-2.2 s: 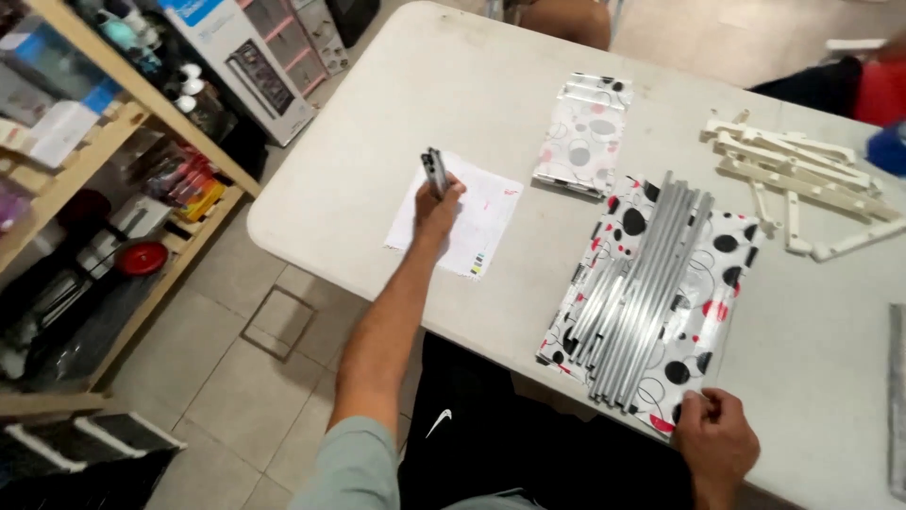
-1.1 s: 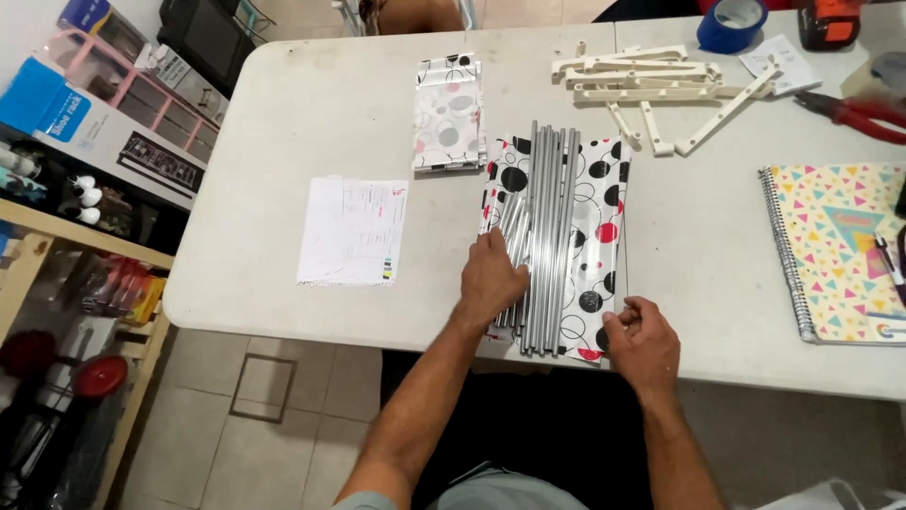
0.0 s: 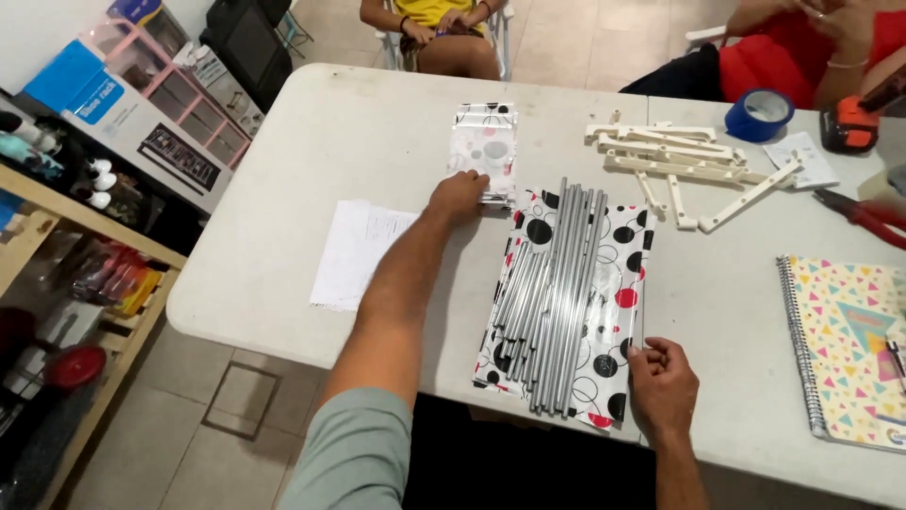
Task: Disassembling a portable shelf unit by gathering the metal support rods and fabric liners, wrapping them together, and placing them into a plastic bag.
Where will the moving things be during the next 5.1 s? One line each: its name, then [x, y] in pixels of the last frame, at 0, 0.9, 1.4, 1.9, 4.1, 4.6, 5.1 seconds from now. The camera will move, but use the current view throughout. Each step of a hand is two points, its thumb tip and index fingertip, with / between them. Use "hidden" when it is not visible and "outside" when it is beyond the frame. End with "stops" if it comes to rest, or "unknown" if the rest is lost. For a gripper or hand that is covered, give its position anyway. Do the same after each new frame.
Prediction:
stack of small patterned fabric liners: [483, 152] [537, 138] [562, 301] [568, 306] hidden hidden hidden
left hand: [483, 211]/[482, 193] [512, 151]/[515, 152] [549, 354]/[559, 343] [507, 311]/[485, 291] [417, 332]/[409, 316] [328, 451]/[336, 436] outside

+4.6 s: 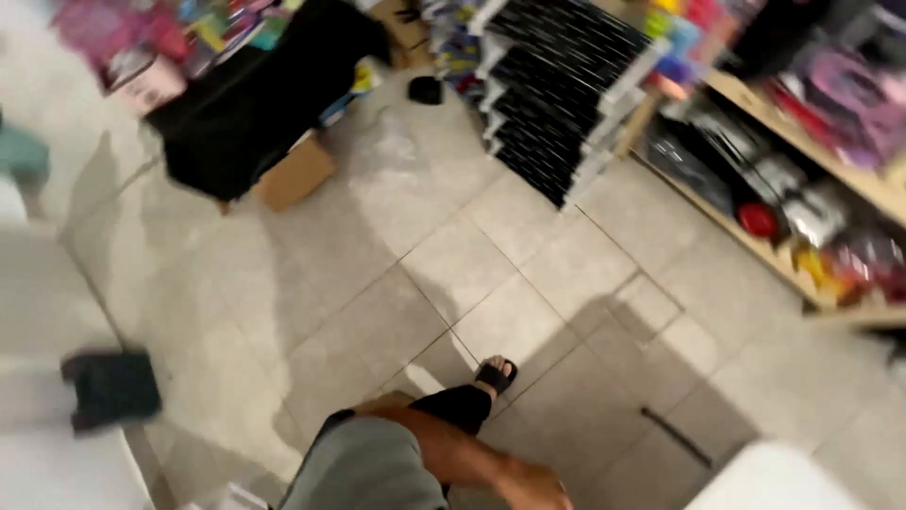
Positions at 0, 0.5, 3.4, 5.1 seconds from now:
left hand: outside [342, 264]/[345, 277] outside outside

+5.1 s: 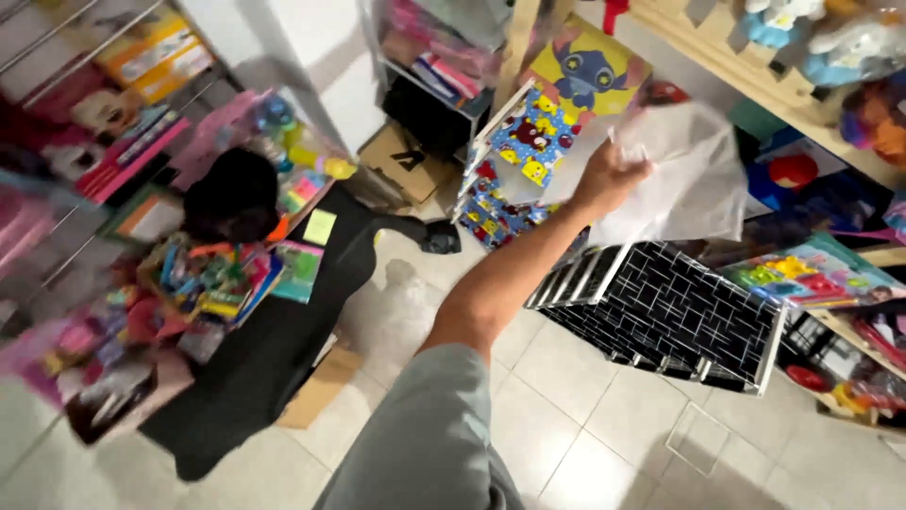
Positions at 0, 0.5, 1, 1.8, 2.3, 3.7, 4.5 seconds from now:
clear plastic bag: hidden hidden [459, 465] outside outside outside outside
clear plastic bag: [668, 177] [631, 163] [613, 179] stops
left hand: [652, 172]/[638, 147] [601, 239]/[582, 220] [481, 451]/[488, 456] outside outside outside outside

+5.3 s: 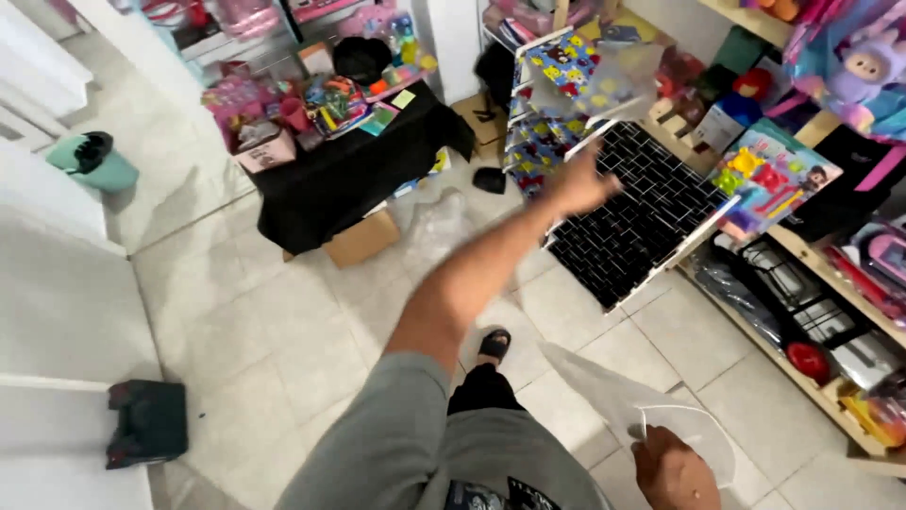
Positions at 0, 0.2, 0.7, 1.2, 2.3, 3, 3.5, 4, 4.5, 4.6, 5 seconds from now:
clear plastic bag: [644, 408] [610, 422] [579, 448] [507, 445] [480, 453] [484, 456] [469, 445] [603, 478] outside outside outside
left hand: [619, 191]/[598, 140] [556, 148]/[532, 101] [510, 143]/[487, 98] [447, 136]/[432, 94] [438, 131]/[421, 91] [455, 135]/[447, 90] [448, 434]/[454, 420] [639, 500]/[626, 483] outside outside outside
right hand: [640, 449]/[646, 439] [609, 462]/[614, 457] [580, 466]/[580, 452] [475, 459]/[480, 447] [435, 459]/[441, 446] [441, 468]/[450, 454] [404, 453]/[407, 433] outside outside outside outside

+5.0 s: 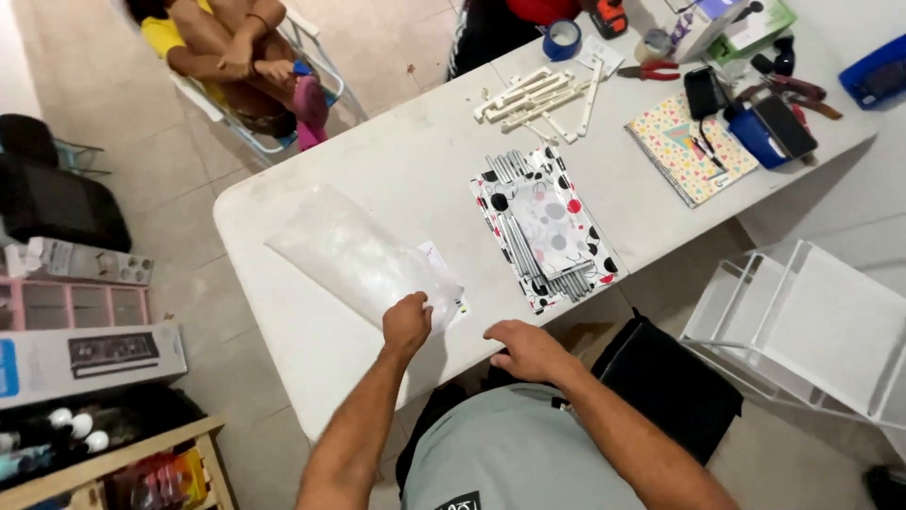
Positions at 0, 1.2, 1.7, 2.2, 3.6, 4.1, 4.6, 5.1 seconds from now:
bunch of short metal rods: [515, 246] [515, 246] [515, 246] [518, 233] [544, 244] stops
stack of small patterned fabric liners: [548, 229] [548, 229] [548, 229] [552, 225] [551, 215] [576, 219] [616, 226] [571, 244]
clear plastic bag: [361, 262] [379, 270] stops
large circle-patterned fabric liner: [545, 231] [544, 229] [555, 231] [556, 232] [562, 232] [562, 233] [581, 232] [581, 232]
left hand: [430, 311]/[424, 303] [518, 254]/[510, 258] [543, 250]/[526, 251] [557, 251]/[530, 244] [554, 254]/[518, 239] [547, 255]/[513, 241] [609, 231]/[592, 218] [565, 246]/[549, 235]
right hand: [494, 360]/[487, 335] [574, 197]/[580, 195] [580, 210]/[586, 211] [571, 220]/[572, 211] [557, 184]/[537, 163] [590, 177]/[585, 176] [617, 198]/[618, 176] [611, 215]/[602, 193]

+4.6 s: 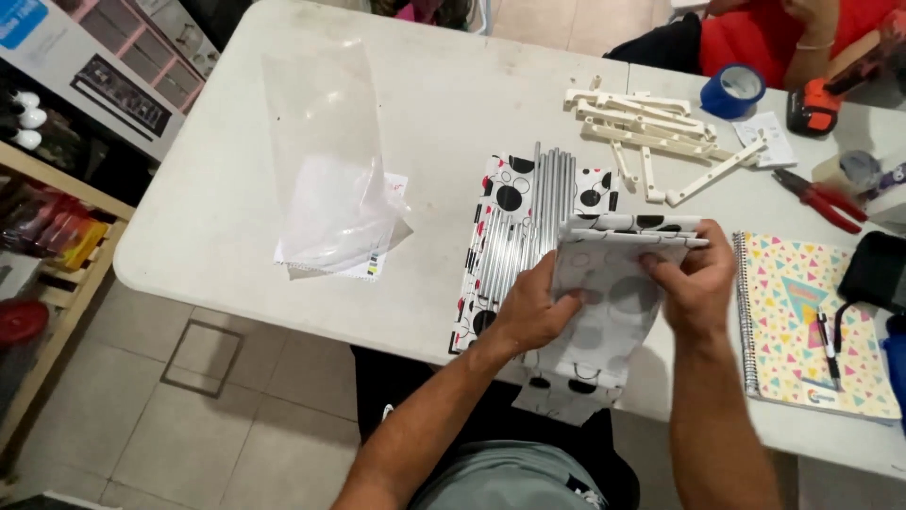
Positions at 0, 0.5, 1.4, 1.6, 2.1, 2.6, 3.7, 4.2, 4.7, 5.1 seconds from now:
stack of small patterned fabric liners: [606, 305] [533, 285] [481, 315] [518, 328] [527, 307] [529, 297] [558, 344] [568, 351] [599, 376] [570, 379]
single small patterned fabric liner: [563, 397] [563, 397] outside [539, 376] [549, 353] [511, 431] [510, 399] [537, 380] [573, 404] [557, 403]
left hand: [586, 296]/[581, 266] [520, 278]/[513, 251] [468, 312]/[458, 278] [508, 324]/[499, 290] [511, 308]/[505, 276] [513, 316]/[513, 279] [524, 368]/[529, 315] [492, 348]/[481, 322] [507, 365]/[508, 367] [538, 405]/[551, 365]
right hand: [637, 268]/[662, 240] [614, 288]/[625, 255] [586, 384]/[587, 364] [553, 304]/[567, 301] [555, 354]/[556, 335] [554, 325]/[554, 332] [591, 308]/[585, 303] [640, 361]/[642, 351] [671, 361]/[673, 348] [613, 330]/[602, 318]

